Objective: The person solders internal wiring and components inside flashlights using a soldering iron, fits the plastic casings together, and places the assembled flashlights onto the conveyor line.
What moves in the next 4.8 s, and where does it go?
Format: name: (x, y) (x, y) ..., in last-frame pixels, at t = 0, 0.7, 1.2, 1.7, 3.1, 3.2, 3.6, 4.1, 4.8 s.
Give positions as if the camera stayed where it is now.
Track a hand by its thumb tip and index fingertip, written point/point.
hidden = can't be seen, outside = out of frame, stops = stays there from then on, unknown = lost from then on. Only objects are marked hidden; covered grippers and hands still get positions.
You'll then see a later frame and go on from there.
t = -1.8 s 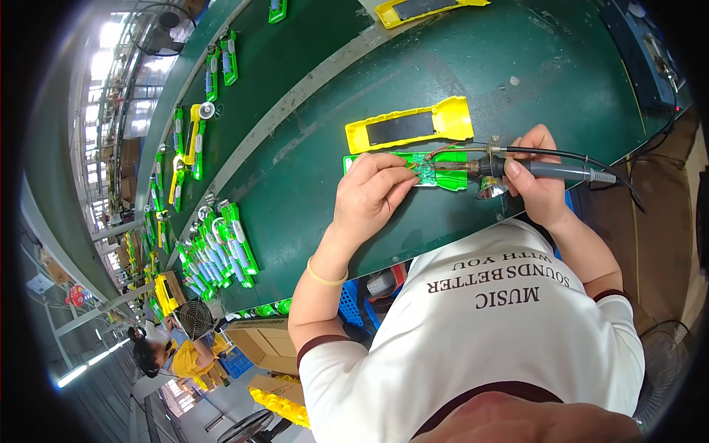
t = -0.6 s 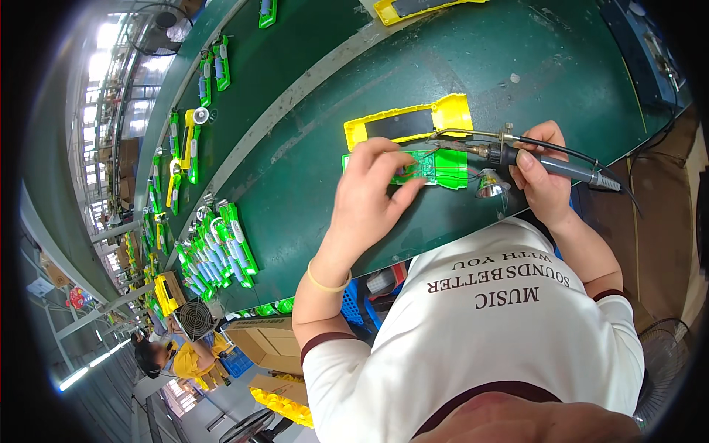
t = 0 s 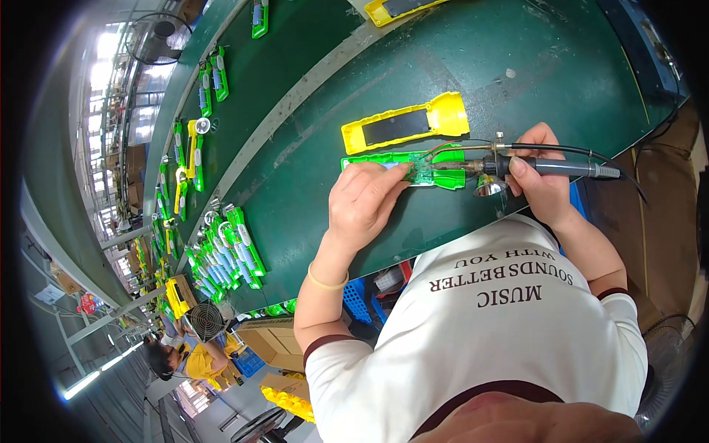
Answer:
grey soldering iron with solder feeder: (530, 166) (521, 174) (535, 152) (546, 135) (525, 123) (523, 123) (517, 122) (515, 120) (528, 101)
yellow casing half with solar panel: (403, 124) (403, 124) (403, 124) (403, 124) (403, 145) (402, 145) (405, 143) (406, 142) (412, 139)
left hand: (398, 184)/(404, 176) (400, 187)/(408, 178) (400, 187)/(404, 178) (438, 152)/(436, 142) (418, 153)/(418, 150) (419, 154)/(418, 150) (420, 153)/(420, 150) (420, 148)/(418, 146) (420, 147)/(419, 145)
right hand: (509, 164)/(522, 152) (494, 175)/(511, 163) (536, 146)/(539, 138) (562, 133)/(553, 127) (510, 123)/(523, 114) (506, 124)/(519, 114) (491, 130)/(508, 115) (497, 124)/(516, 110) (502, 107)/(520, 93)

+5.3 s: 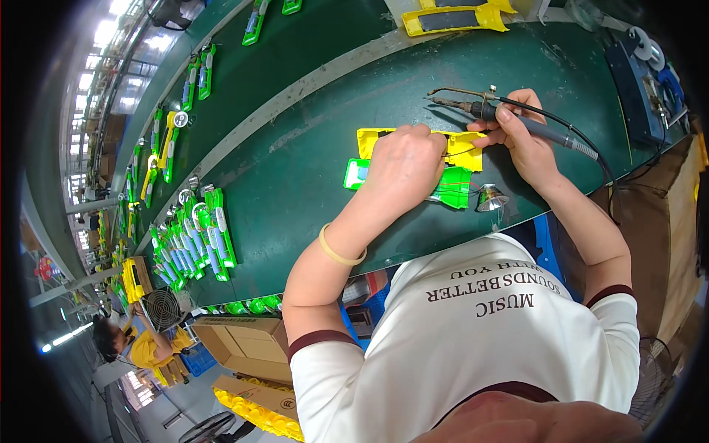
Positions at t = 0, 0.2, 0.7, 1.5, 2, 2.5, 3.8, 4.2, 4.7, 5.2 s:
grey soldering iron with solder feeder: (513, 121) (517, 122) (516, 124) (523, 120) (484, 150) (481, 150) (483, 156) (479, 158) (541, 126) (542, 122)
left hand: (437, 154)/(434, 152) (442, 160)/(440, 157) (441, 161)/(439, 158) (378, 168)/(372, 156) (383, 154)/(383, 148) (380, 156)/(380, 151) (377, 155)/(378, 154) (379, 156)/(379, 154) (380, 152)/(379, 151) (384, 142)/(387, 124)
right hand: (501, 110)/(503, 107) (506, 112)/(507, 108) (504, 114)/(505, 111) (509, 117)/(516, 112) (462, 151)/(480, 143) (462, 150)/(479, 142) (464, 157)/(481, 147) (459, 158)/(475, 145) (544, 119)/(546, 122) (552, 116)/(550, 122)

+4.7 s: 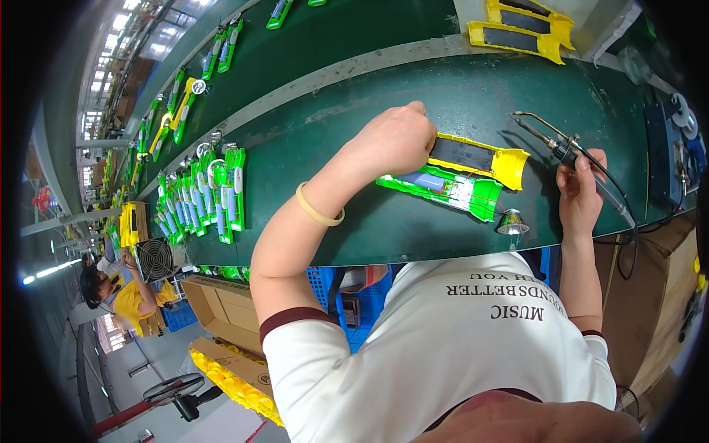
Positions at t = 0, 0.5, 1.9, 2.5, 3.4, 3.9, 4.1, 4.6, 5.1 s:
grey soldering iron with solder feeder: (576, 162) (577, 158) (573, 177) (592, 192) (590, 181) (546, 198) (544, 196) (549, 193) (563, 190)
yellow casing half with solar panel: (468, 157) (464, 155) (336, 14) stops
green flashlight half with battery and reflector: hidden hidden outside (498, 110) (450, 158) stops
yellow casing half with solar panel: (516, 41) (516, 41) (516, 41) (508, 77) (456, 122) stops
left hand: (420, 148)/(419, 147) (428, 139)/(435, 123) outside (461, 118)/(469, 89) (429, 166)/(438, 151) (443, 164)/(445, 156) (441, 162)/(442, 157) (443, 163)/(443, 156) (439, 165)/(432, 148)
right hand: (581, 156)/(580, 159) (588, 155)/(584, 160) (558, 170)/(577, 171) (582, 196)/(600, 189) (599, 188)/(596, 172) (536, 189)/(547, 184) (531, 188)/(542, 184) (536, 185)/(544, 182) (563, 186)/(567, 181)

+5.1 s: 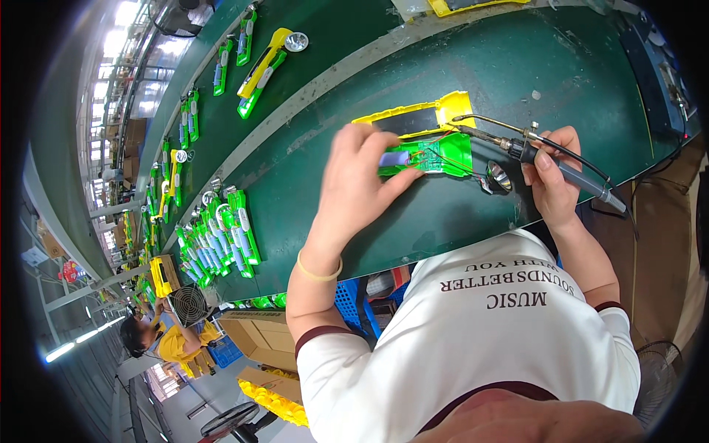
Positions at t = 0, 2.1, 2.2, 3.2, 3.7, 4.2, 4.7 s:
grey soldering iron with solder feeder: (543, 159) (560, 138) (561, 138) (547, 128) (544, 137) (537, 139) (557, 126)
yellow casing half with solar panel: (411, 121) (411, 121) (411, 121) (423, 134) stops
left hand: (406, 168)/(393, 154) (446, 139)/(440, 130) (446, 137)/(441, 128) (443, 136)/(435, 134) (441, 144)/(442, 137) (439, 139)/(436, 137) (437, 140)/(437, 136)
right hand: (540, 156)/(546, 148) (564, 137)/(563, 130) (564, 135)/(564, 128) (541, 120)/(549, 116) (531, 134)/(541, 128) (518, 143)/(533, 134) (547, 121)/(550, 112)

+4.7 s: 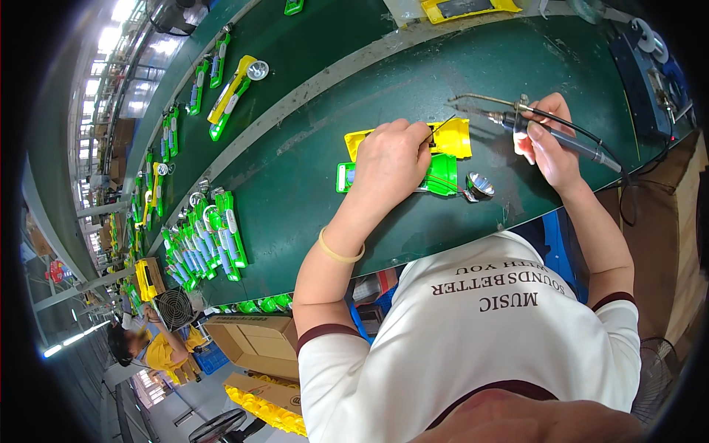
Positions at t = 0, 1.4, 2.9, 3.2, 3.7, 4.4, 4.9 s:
grey soldering iron with solder feeder: (541, 131) (516, 124) (527, 119) (527, 121) (534, 119) (506, 144) (469, 158)
yellow casing half with solar panel: (408, 141) (419, 149) stops
left hand: (423, 145)/(422, 141) (394, 179)/(389, 161) (371, 157)/(374, 155) (371, 158)/(371, 155) (344, 130)/(341, 107) (370, 157)/(369, 151) (372, 164)/(373, 158)
right hand: (530, 126)/(534, 117) (498, 117)/(507, 112) (527, 112)/(526, 109) (527, 113)/(523, 106) (534, 110)/(527, 106) (489, 142)/(499, 130) (451, 158)/(465, 148)

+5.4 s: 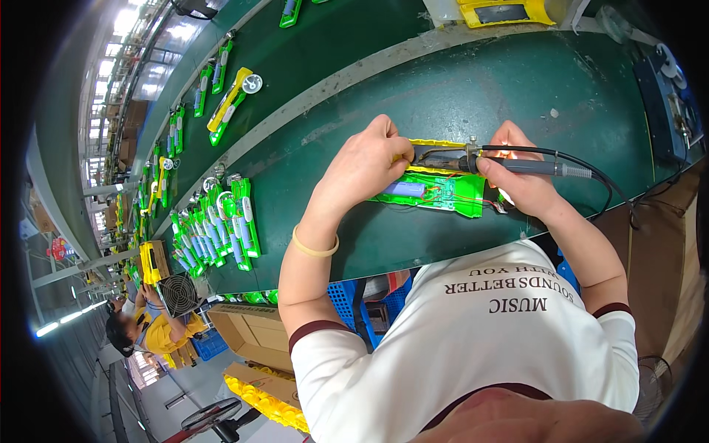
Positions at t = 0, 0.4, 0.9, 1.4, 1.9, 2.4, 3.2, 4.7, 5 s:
grey soldering iron with solder feeder: (500, 166) (517, 172) (540, 149) (545, 149) (554, 144) (564, 137) (559, 140) (622, 149) (622, 143)
green flashlight half with battery and reflector: (431, 193) (431, 193) (431, 193) (431, 193) (431, 193) (449, 220) (319, 18) stops
yellow casing half with solar panel: (448, 157) (452, 160) (458, 164) (461, 163) (461, 165) (462, 204) (318, 3) stops
green flashlight half with battery and reflector: outside outside outside outside outside outside outside (535, 134) (523, 148)
yellow casing half with solar panel: (506, 13) (506, 13) (506, 13) (506, 13) (506, 13) (506, 13) (506, 13) (503, 102) (490, 105)
yellow casing half with solar panel: outside outside outside outside outside outside outside (503, 80) (508, 57)
left hand: (402, 163)/(406, 157) (402, 163)/(405, 158) (404, 166)/(408, 161) (404, 163)/(406, 159) (406, 158)/(407, 152) (417, 222)/(424, 193) (312, 1)/(287, 8) (463, 144)/(469, 112) (445, 162)/(454, 128)
right hand: (481, 163)/(496, 156) (498, 170)/(511, 161) (534, 137)/(534, 133) (533, 137)/(534, 132) (549, 130)/(546, 124) (569, 124)/(564, 122) (554, 132)/(560, 127) (626, 149)/(627, 136) (627, 140)/(626, 129)

